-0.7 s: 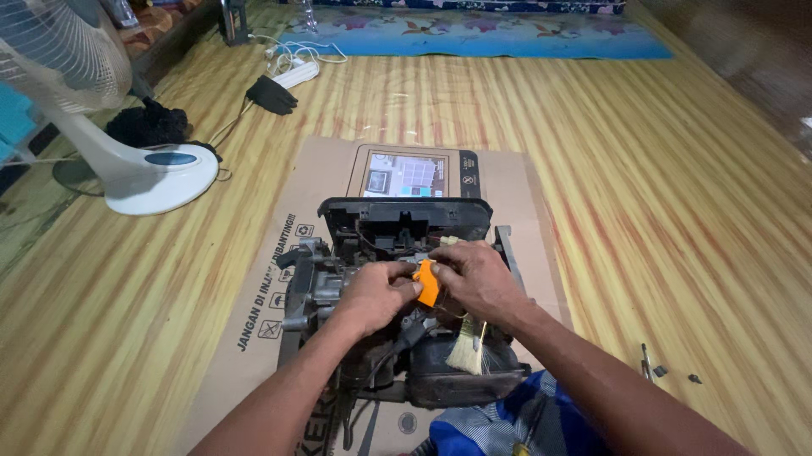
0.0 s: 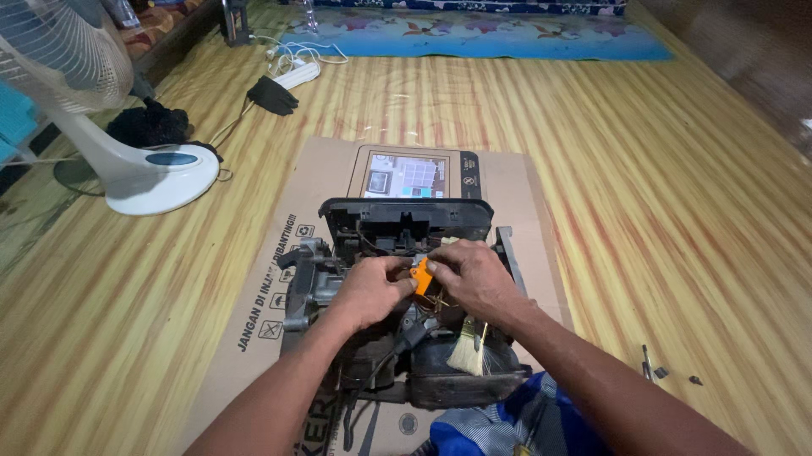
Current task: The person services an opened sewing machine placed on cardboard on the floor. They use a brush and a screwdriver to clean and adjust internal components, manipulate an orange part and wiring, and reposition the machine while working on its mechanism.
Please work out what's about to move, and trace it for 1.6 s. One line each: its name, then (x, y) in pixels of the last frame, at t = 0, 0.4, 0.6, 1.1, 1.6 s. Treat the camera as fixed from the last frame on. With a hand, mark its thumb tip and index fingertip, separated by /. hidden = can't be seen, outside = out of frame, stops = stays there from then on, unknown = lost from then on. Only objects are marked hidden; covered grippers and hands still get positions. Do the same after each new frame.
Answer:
orange plastic part with wires: (422, 276) (421, 278) (421, 279) (433, 290) (433, 297)
left hand: (414, 284)/(410, 266) (407, 276)/(406, 260) (409, 268)/(406, 256) (434, 302)/(432, 286) (461, 326)/(452, 311)
right hand: (433, 266)/(433, 259) (435, 267)/(435, 259) (435, 268)/(435, 260) (442, 314)/(442, 301) (457, 337)/(453, 318)

